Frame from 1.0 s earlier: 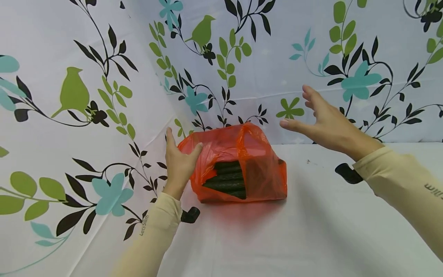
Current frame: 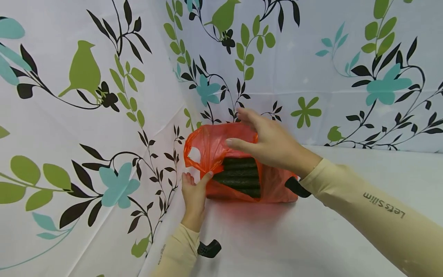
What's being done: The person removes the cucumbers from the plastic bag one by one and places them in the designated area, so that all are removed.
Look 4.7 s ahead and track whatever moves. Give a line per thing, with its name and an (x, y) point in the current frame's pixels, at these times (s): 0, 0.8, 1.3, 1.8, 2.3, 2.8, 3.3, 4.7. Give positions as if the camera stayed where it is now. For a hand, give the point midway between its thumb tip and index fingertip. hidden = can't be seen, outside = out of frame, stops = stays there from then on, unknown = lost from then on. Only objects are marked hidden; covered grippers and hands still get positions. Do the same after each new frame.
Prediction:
red plastic bag: (242, 164) (242, 162) (245, 162) (245, 163) (246, 166) (246, 167) (249, 168) (250, 170)
left hand: (194, 170) (205, 178) (203, 181) (204, 183) (205, 182) (206, 184) stops
right hand: (228, 125) (216, 154) (227, 168) (233, 175) (234, 180) (230, 181) (227, 182) (226, 180)

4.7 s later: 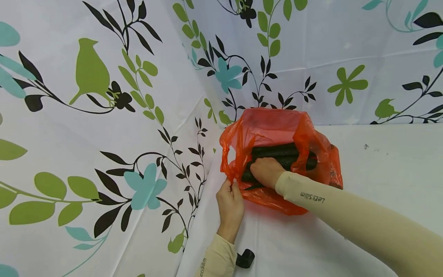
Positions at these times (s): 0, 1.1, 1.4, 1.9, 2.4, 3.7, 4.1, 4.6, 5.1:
dark green cucumber: (281, 169) (281, 167) (283, 164) (286, 147) (317, 112) outside outside outside outside
right hand: (254, 173) (258, 169) (257, 164) (262, 137) (304, 103) outside outside (433, 127) (411, 142)

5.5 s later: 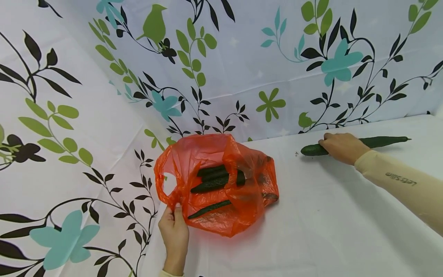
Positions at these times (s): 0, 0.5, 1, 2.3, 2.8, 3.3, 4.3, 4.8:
right hand: (322, 148) (321, 151) (321, 151) (320, 151) (312, 139) (296, 120) (234, 138) (205, 161)

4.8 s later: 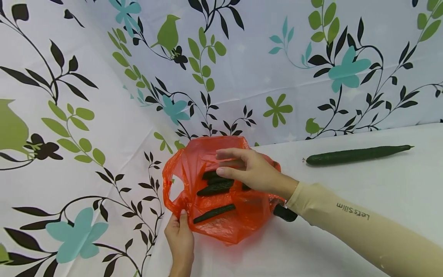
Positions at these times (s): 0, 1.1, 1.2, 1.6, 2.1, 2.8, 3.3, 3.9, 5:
dark green cucumber: (224, 209) (224, 209) (224, 209) (224, 209) (229, 210) (233, 210) (234, 211) (234, 209) (226, 188)
right hand: (214, 162) (196, 194) (197, 195) (203, 200) (210, 210) (215, 211) (216, 212) (215, 211) (207, 189)

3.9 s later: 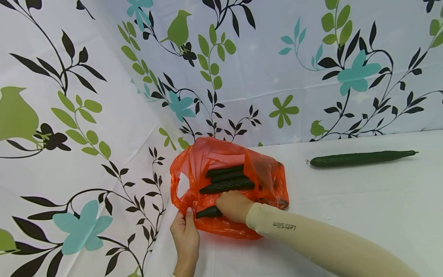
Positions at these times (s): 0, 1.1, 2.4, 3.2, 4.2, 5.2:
dark green cucumber: (237, 209) (230, 187) (215, 166) (260, 135) (345, 137) (369, 160)
right hand: (219, 209) (212, 187) (204, 151) (252, 118) (325, 130) (333, 161)

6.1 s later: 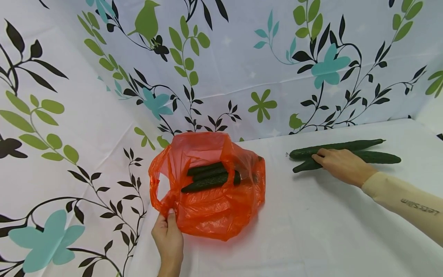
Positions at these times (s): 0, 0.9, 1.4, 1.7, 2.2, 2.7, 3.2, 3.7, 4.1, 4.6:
right hand: (316, 160) (317, 161) (318, 162) (318, 162) (318, 162) (318, 162) (319, 161) (316, 164) (288, 159) (236, 155)

